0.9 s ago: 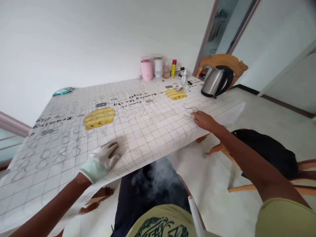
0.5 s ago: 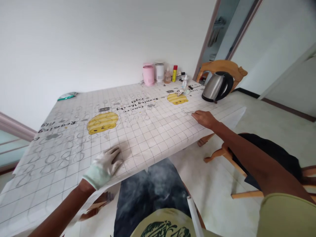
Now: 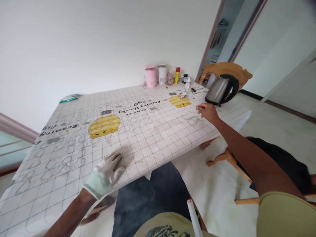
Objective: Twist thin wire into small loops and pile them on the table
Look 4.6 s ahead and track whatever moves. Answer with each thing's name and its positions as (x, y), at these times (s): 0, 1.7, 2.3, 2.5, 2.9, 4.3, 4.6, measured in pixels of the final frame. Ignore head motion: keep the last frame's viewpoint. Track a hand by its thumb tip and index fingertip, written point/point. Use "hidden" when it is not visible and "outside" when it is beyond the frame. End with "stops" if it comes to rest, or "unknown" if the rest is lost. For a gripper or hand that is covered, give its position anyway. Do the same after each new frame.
thin wire piece: (197, 112) (197, 118) (144, 116) (128, 120) (121, 121) (129, 125) (129, 127)
left hand: (122, 167)/(122, 156) (122, 166)/(123, 158) (125, 124)/(128, 123) (113, 117)/(119, 119) (119, 123)/(121, 128) (128, 127)/(130, 133) (130, 129)/(132, 134)
right hand: (196, 108)/(196, 110) (200, 122)/(201, 122) (148, 114)/(148, 116) (131, 119)/(134, 121) (124, 116)/(128, 118) (128, 120)/(132, 122) (126, 122)/(130, 124)

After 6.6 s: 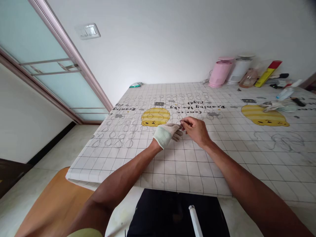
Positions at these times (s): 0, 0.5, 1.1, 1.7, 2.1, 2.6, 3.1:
thin wire piece: (181, 125) (180, 123) (177, 125) (179, 126) (178, 127) (175, 123) (170, 132)
left hand: (181, 124)/(182, 129) (177, 124)/(178, 126) (173, 122)/(175, 124) (177, 126)/(179, 130) (177, 130)/(179, 132) (164, 112)/(168, 114) (168, 149)/(170, 140)
right hand: (181, 122)/(180, 124) (184, 124)/(182, 127) (182, 126)/(180, 130) (182, 125)/(181, 128) (182, 126)/(180, 129) (182, 126)/(179, 127) (172, 133)/(171, 134)

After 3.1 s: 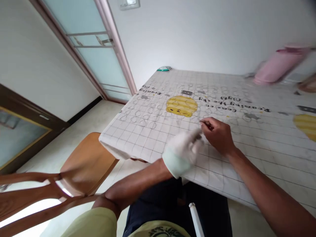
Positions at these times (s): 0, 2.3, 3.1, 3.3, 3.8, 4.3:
thin wire piece: (198, 122) (168, 124) stops
thin wire piece: hidden outside outside outside outside (245, 133)
right hand: (201, 125)/(199, 125) outside outside outside outside (259, 132)/(257, 136)

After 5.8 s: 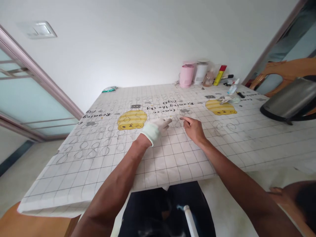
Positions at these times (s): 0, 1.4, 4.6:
thin wire piece: (176, 120) (179, 122) (152, 149)
left hand: (167, 126)/(169, 122) (178, 124)/(179, 130) unknown
right hand: (185, 121)/(179, 119) (182, 121)/(177, 121) (154, 148)/(160, 154)

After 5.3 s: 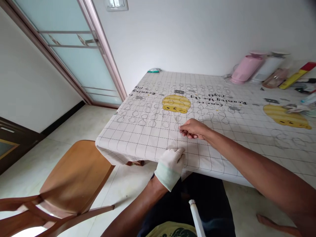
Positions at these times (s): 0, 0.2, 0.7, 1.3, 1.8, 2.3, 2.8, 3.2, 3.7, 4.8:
thin wire piece: hidden hidden hidden (303, 145) outside outside (311, 131) (246, 118) (228, 117) (219, 110)
right hand: (178, 129)/(182, 132) (179, 128)/(184, 132) (245, 144)/(247, 152) (308, 151)/(306, 152) outside outside outside (263, 118)/(258, 119) (241, 120)/(239, 122) (226, 104)/(222, 105)

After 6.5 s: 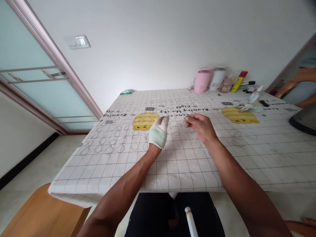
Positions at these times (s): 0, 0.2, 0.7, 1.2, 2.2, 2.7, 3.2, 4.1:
thin wire piece: (178, 120) (182, 122) (187, 124) (185, 127) (174, 129) (174, 131) (175, 128) (175, 128)
right hand: (185, 118)/(186, 119) (192, 114)/(192, 115) (189, 117)/(189, 117) (187, 118)/(187, 119) (180, 136)/(174, 125) (177, 138)/(174, 129) (180, 130)/(178, 132) (179, 128)/(176, 130)

